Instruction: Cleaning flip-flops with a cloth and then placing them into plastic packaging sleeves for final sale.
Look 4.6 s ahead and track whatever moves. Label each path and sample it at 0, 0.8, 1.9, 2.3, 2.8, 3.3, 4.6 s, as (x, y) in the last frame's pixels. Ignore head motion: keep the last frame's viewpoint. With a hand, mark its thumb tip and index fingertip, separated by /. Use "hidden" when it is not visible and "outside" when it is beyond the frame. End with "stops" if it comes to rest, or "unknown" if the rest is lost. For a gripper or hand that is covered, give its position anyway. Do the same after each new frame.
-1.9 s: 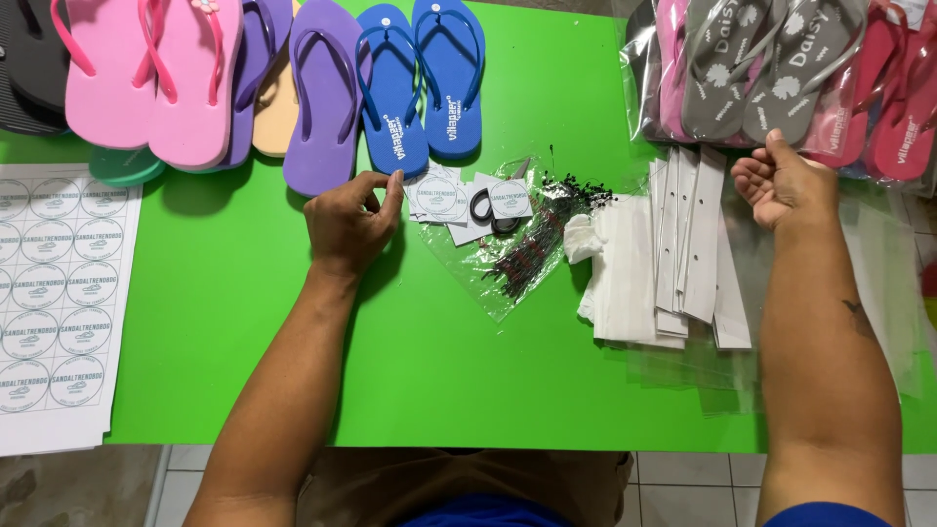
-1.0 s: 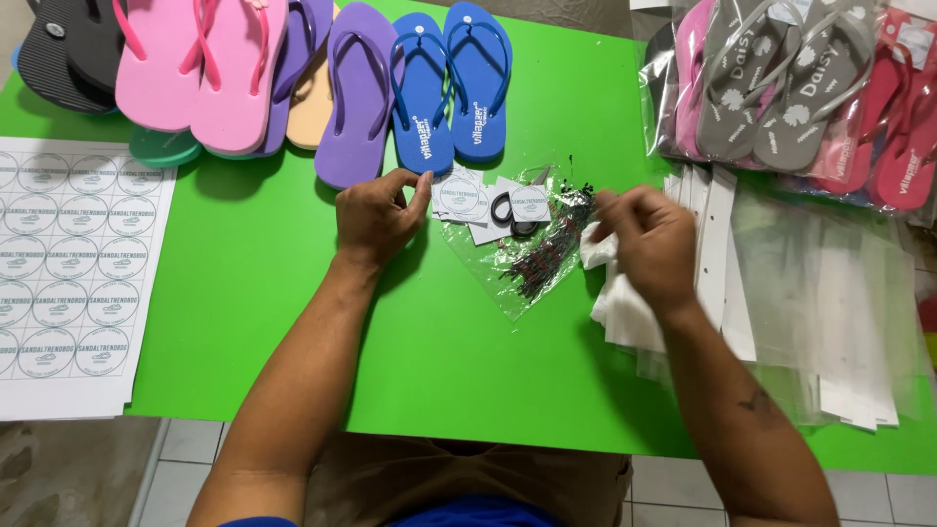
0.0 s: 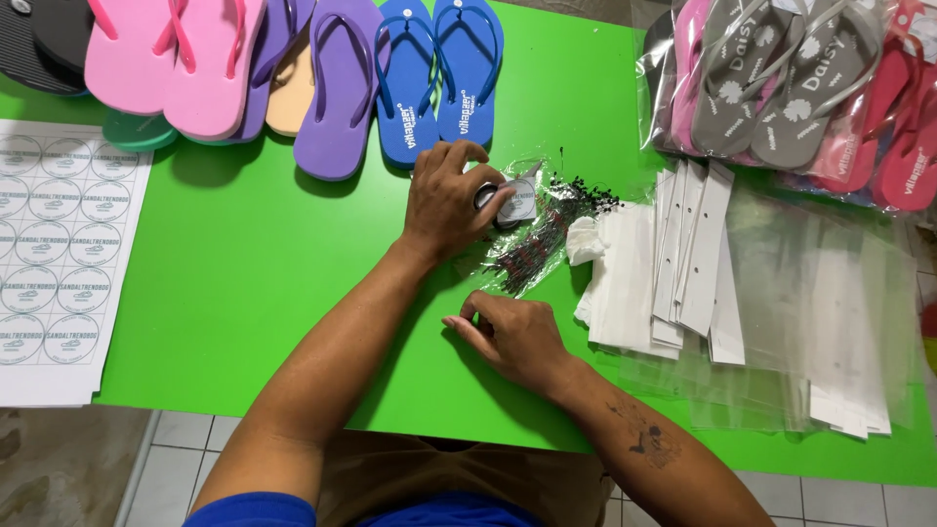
blue flip-flop: (467, 70) (467, 70) (467, 70) (467, 70) (467, 70) (464, 66) (428, 204)
small square logo label: (515, 202) (459, 175) (433, 182) stops
left hand: (510, 188)/(495, 183) (470, 221)/(470, 177) (400, 162)/(398, 158) (365, 158)/(328, 111) (432, 179)/(430, 138) (444, 186)/(434, 174) (384, 162)/(467, 168)
right hand: (452, 321)/(467, 319) (454, 320)/(469, 320) (458, 327)/(471, 325) (457, 326)/(472, 324) (450, 298)/(463, 298) (447, 119)/(504, 106) (468, 262)/(480, 237)

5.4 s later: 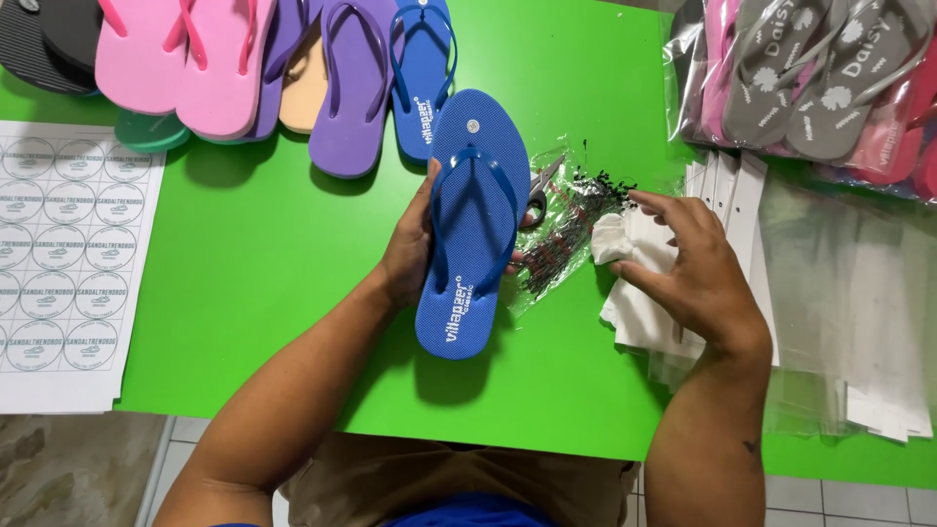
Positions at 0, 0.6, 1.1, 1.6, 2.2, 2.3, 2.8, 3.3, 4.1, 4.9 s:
blue flip-flop: (471, 222) (475, 239) (510, 257) (498, 248) (497, 263) (496, 271) (486, 246) (489, 243) (484, 256) (473, 224)
crumpled white cloth: (612, 239) (599, 218) (563, 240) (605, 217) (590, 232) (586, 229) (554, 243) (578, 228) (522, 282) (539, 259)
left hand: (435, 152)/(512, 204) (454, 167)/(510, 216) (515, 229)/(517, 185) (479, 210)/(531, 211) (509, 220)/(547, 254) (515, 224)/(547, 264) (479, 188)/(529, 215) (471, 191)/(526, 217) (476, 197)/(517, 210) (469, 205)/(499, 185)
right hand: (625, 272)/(635, 194) (591, 222)/(613, 196) (559, 240)/(568, 247) (616, 214)/(633, 210) (587, 239)/(582, 215) (583, 232)/(581, 207) (559, 250)/(550, 225) (571, 237)/(575, 218) (533, 283)/(512, 276) (525, 265)/(538, 254)

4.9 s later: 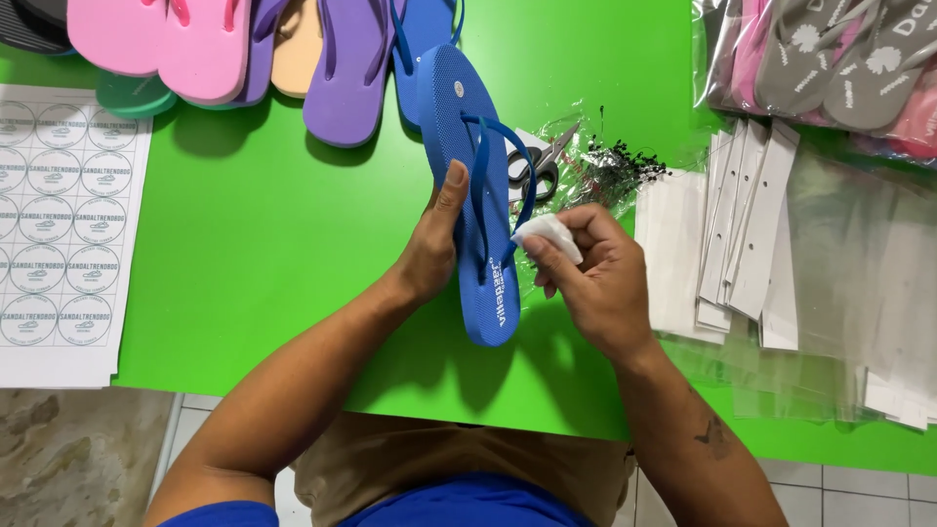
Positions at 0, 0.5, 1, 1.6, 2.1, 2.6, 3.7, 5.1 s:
blue flip-flop: (476, 198) (492, 219) (520, 268) (501, 221) (473, 196) (501, 232) (485, 228) (513, 239)
crumpled white cloth: (546, 236) (548, 239) (578, 231) (565, 237) (559, 236) (587, 221) (542, 248) (583, 234)
left hand: (471, 177)/(504, 155) (495, 189)/(497, 156) (545, 223)/(542, 190) (495, 222)/(490, 157) (466, 187)/(474, 139) (510, 197)/(531, 164) (472, 170)/(524, 176) (530, 214)/(519, 150)
right hand: (531, 242)/(545, 230) (528, 233)/(548, 231) (555, 212)/(582, 218) (533, 228)/(560, 242) (528, 232)/(554, 245) (557, 208)/(578, 221) (548, 256)/(529, 246) (575, 233)/(578, 205)

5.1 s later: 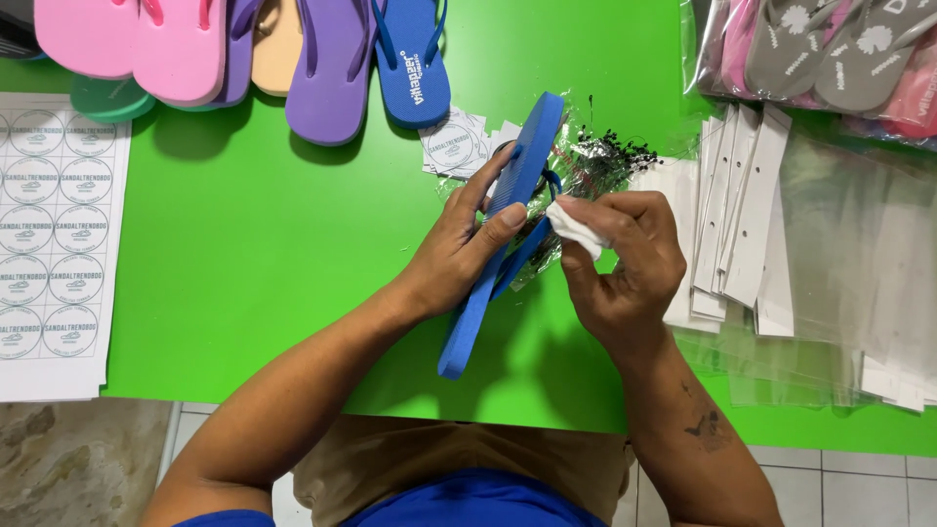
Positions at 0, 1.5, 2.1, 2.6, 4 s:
blue flip-flop: (505, 234) (521, 229) (514, 222) (494, 213) (505, 260)
crumpled white cloth: (575, 227) (559, 214) (560, 231) (528, 250) (617, 192)
left hand: (522, 208)/(509, 142) (539, 250)/(502, 142) (521, 211)/(501, 126) (496, 185)/(482, 131) (518, 204)/(558, 248)
right hand: (567, 226)/(570, 198) (570, 215)/(551, 209) (564, 239)/(548, 224) (535, 254)/(518, 241) (609, 189)/(615, 178)

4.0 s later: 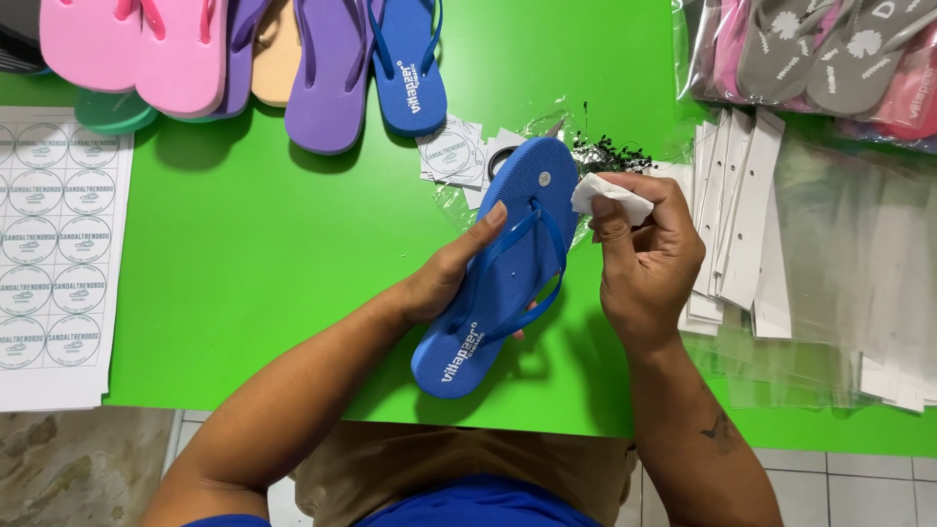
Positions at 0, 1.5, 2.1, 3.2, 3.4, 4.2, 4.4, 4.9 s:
blue flip-flop: (501, 268) (507, 276) (509, 272) (508, 251) (496, 246) (486, 225) (504, 240) (491, 224)
crumpled white cloth: (609, 199) (595, 208) (610, 197) (622, 194) (590, 212) (547, 243) (548, 234) (504, 257)
left hand: (512, 213)/(553, 255) (543, 271)/(551, 269) (531, 229)/(561, 264) (484, 215)/(548, 234) (463, 169)/(552, 211) (440, 206)/(501, 182) (472, 244)/(507, 203) (448, 210)/(510, 185)
right hand: (601, 196)/(607, 185) (571, 205)/(587, 195) (588, 189)/(610, 183) (601, 182)/(630, 182) (568, 216)/(595, 200) (528, 239)/(544, 226) (544, 227)/(550, 214) (510, 258)/(500, 254)

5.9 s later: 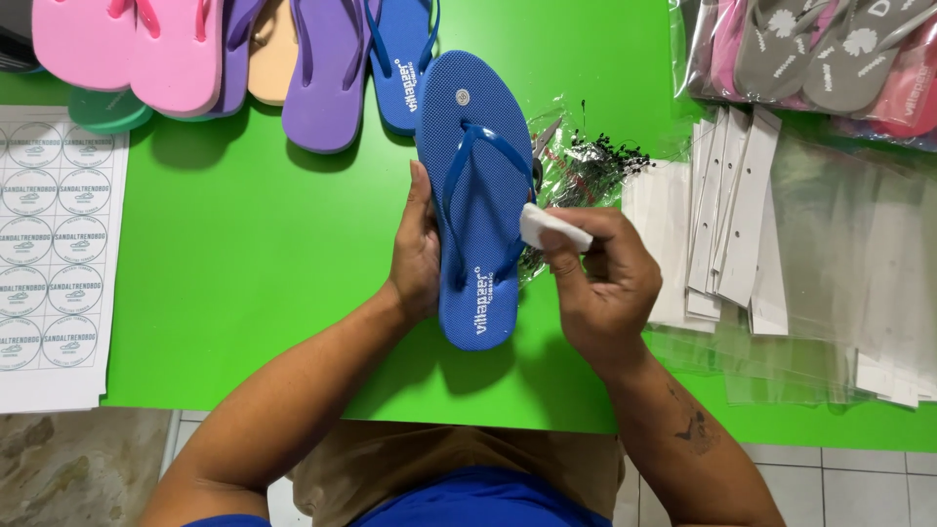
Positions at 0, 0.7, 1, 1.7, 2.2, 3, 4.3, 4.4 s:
blue flip-flop: (476, 199) (487, 179) (478, 167) (470, 167) (472, 177) (499, 198) stops
crumpled white cloth: (552, 228) (516, 242) (519, 241) (556, 216) (548, 230) (554, 218) (564, 218) (591, 204)
left hand: (414, 154)/(498, 160) (447, 184)/(513, 171) (438, 186)/(498, 164) (458, 203)/(505, 180) (495, 199)/(497, 219) (502, 253)/(500, 265) (502, 250)/(500, 263) (499, 243)/(502, 258)
right hand: (553, 231)/(553, 216) (502, 240)/(507, 220) (513, 239)/(514, 219) (555, 216)/(553, 205) (544, 230)/(543, 216) (535, 213)/(550, 205) (546, 208)/(560, 201) (572, 194)/(589, 188)

